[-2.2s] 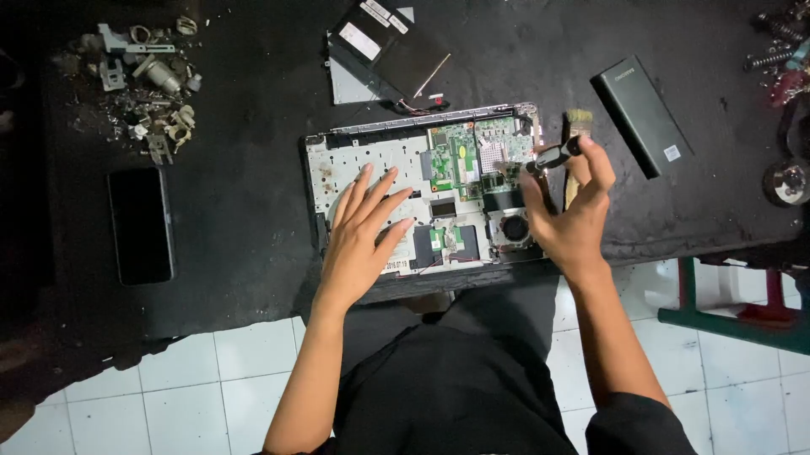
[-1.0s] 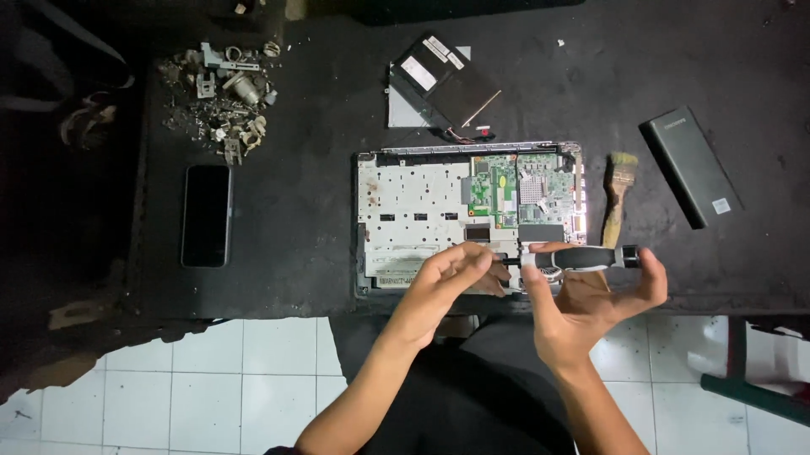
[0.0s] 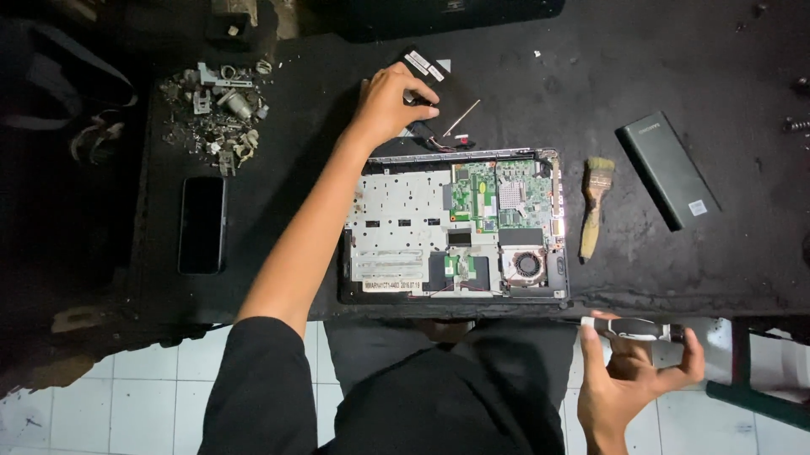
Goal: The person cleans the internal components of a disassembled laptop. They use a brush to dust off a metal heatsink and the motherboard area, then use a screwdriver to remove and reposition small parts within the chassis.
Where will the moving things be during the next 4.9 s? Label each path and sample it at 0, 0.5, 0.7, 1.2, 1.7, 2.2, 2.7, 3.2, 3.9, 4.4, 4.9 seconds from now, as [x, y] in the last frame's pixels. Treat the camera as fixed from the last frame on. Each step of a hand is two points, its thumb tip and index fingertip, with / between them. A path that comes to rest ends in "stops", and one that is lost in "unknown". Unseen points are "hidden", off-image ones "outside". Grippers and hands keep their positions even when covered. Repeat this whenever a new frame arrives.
black and white screwdriver: [629, 329] [609, 240] [554, 151] [533, 147] [521, 156] [522, 154] [527, 150] [535, 148] [538, 148] [527, 153] [530, 149]
left hand: [436, 112]/[438, 100] [471, 204]/[479, 184] [494, 242]/[494, 202] [489, 234]/[489, 203] [488, 230]/[493, 196] [489, 232]/[492, 202] [488, 232]/[491, 202] [488, 231]/[487, 206] stops
right hand: [589, 326]/[681, 334] [567, 235]/[658, 238] [528, 160]/[594, 124] [520, 164]/[562, 130] [511, 172]/[542, 139] [504, 165]/[549, 134] [508, 159]/[552, 129] [516, 159]/[564, 125] [520, 159]/[571, 128] [514, 167]/[552, 136] [517, 162]/[561, 128]

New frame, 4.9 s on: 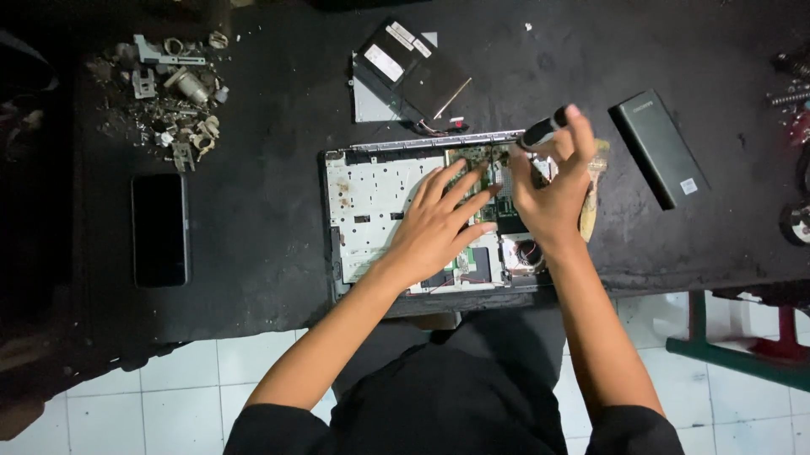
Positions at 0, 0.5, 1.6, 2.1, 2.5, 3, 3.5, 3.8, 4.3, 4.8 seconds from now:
black and white screwdriver: [538, 133] [539, 133] [543, 135] [535, 149] [532, 153] [529, 145] [529, 145] [525, 144] [598, 138] [645, 186]
left hand: [498, 227]/[491, 198] [496, 225]/[489, 194] [497, 227]/[490, 198] [475, 194]/[474, 180] [475, 193]/[473, 188] [466, 175]/[463, 172] [410, 73]/[402, 70] [413, 66]/[399, 68] [508, 151]/[513, 146] [507, 196]/[512, 175]
right hand: [520, 147]/[575, 110] [523, 146]/[581, 111] [516, 151]/[584, 114] [511, 171]/[587, 120] [504, 174]/[588, 114] [512, 164]/[574, 120] [518, 163]/[577, 119] [513, 163]/[572, 118] [572, 145]/[671, 121] [636, 210]/[685, 157]

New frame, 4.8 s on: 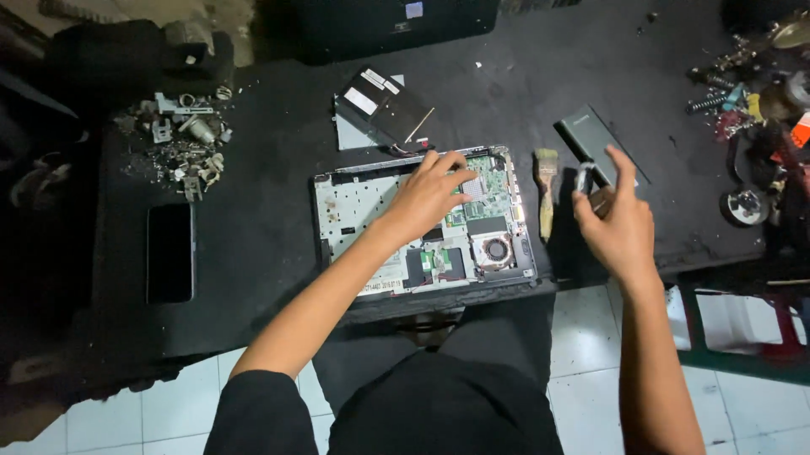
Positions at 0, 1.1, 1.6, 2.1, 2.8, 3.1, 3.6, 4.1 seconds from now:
black and white screwdriver: [585, 181] [564, 203] stops
wooden paintbrush: [545, 192] [545, 192] [545, 192] [545, 192] [545, 189] [546, 183] [458, 228] [443, 239]
small silver heatsink: [472, 187] [396, 227] [400, 229] [399, 229] [396, 224] [401, 222] [406, 223] [408, 224]
left hand: [468, 198]/[471, 180] [400, 223]/[386, 227] [402, 227]/[388, 229] [402, 226]/[387, 229] [397, 227]/[389, 210] [397, 229]/[382, 216] [392, 223]/[390, 225] [400, 233]/[392, 218]

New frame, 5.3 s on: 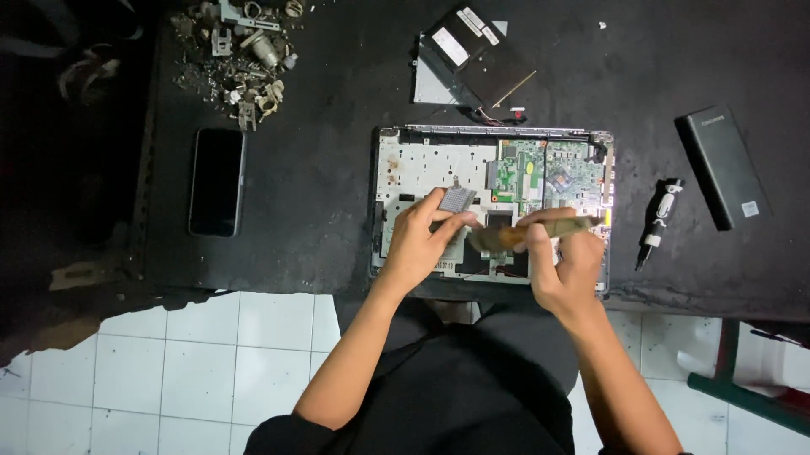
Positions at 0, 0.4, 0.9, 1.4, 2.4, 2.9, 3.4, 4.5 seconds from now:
wooden paintbrush: [529, 233] [516, 225] [496, 225] [515, 216] [519, 275] [528, 264] [527, 260] [519, 288]
small silver heatsink: [457, 200] [459, 203] [455, 205] [430, 200] [465, 234] [473, 248] [458, 248] [471, 247]
left hand: [467, 215]/[454, 205] [469, 221]/[461, 214] [468, 218]/[459, 207] [446, 205]/[436, 214] [438, 219]/[491, 190] [425, 227]/[512, 227] [453, 225]/[470, 215] [473, 255]/[478, 247]
right hand: [540, 222]/[527, 214] [511, 220]/[517, 209] [491, 220]/[493, 213] [527, 211]/[510, 204] [515, 265]/[524, 254] [516, 261]/[521, 248] [536, 256]/[528, 251] [514, 280]/[520, 266]

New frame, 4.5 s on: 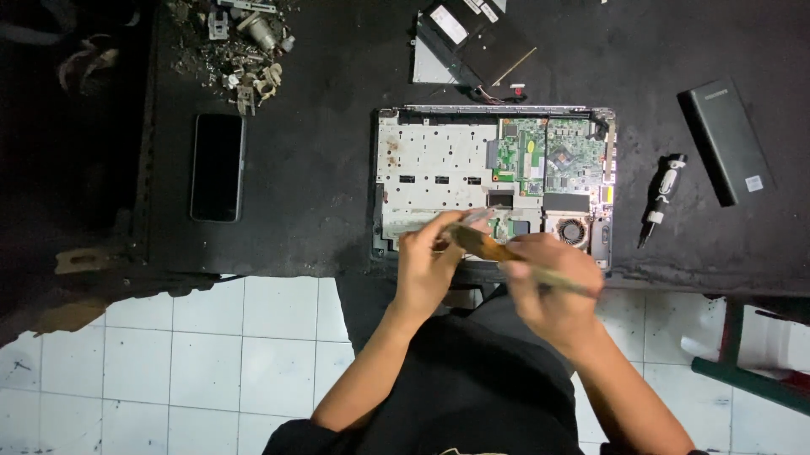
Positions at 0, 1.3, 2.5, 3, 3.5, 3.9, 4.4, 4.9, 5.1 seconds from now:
wooden paintbrush: [519, 262] [535, 240] [548, 227] [564, 229] [542, 237] [541, 232] [526, 240] [529, 239] [563, 235]
small silver heatsink: [471, 224] [473, 208] [468, 210] [473, 226] [484, 222] [481, 216] [466, 234] [472, 215] [463, 216]
left hand: [473, 232]/[478, 223] [446, 211]/[470, 184] [443, 212]/[469, 190] [455, 217]/[481, 203] [457, 220]/[488, 203] [454, 220]/[478, 201] [488, 240]/[485, 204] [455, 218]/[472, 194] [444, 217]/[458, 194]
right hand: [514, 254]/[520, 241] [542, 233]/[542, 224] [540, 220]/[541, 228] [587, 212]/[571, 215] [523, 231]/[529, 240] [535, 224]/[541, 232] [531, 223]/[534, 229] [527, 232]/[530, 238] [554, 225]/[541, 226]

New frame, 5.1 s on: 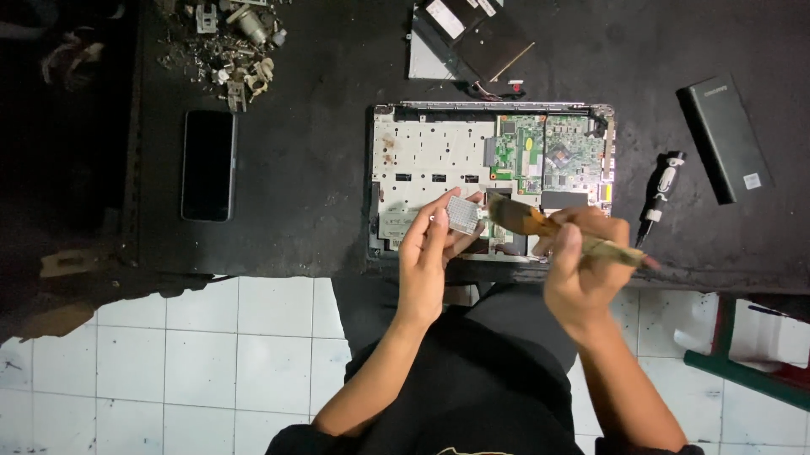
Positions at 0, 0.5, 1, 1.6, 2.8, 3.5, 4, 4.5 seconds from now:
wooden paintbrush: [564, 234] [538, 256] [522, 250] [517, 247] [506, 258] [506, 261] [503, 273] [509, 277]
small silver heatsink: [462, 214] [463, 209] [468, 208] [471, 218] [459, 239] [457, 240] [463, 243] [467, 246]
left hand: [443, 215]/[457, 191] [440, 212]/[452, 186] [445, 215]/[458, 188] [483, 231]/[479, 220] [417, 198]/[502, 191] [403, 203]/[502, 188] [403, 204]/[502, 184] [404, 206]/[509, 188]
right hand: [556, 223]/[541, 225] [539, 244]/[535, 243] [528, 235]/[528, 231] [512, 239]/[525, 238] [499, 248]/[503, 248] [495, 249]/[496, 258] [496, 259]/[507, 272] [503, 260]/[519, 277]

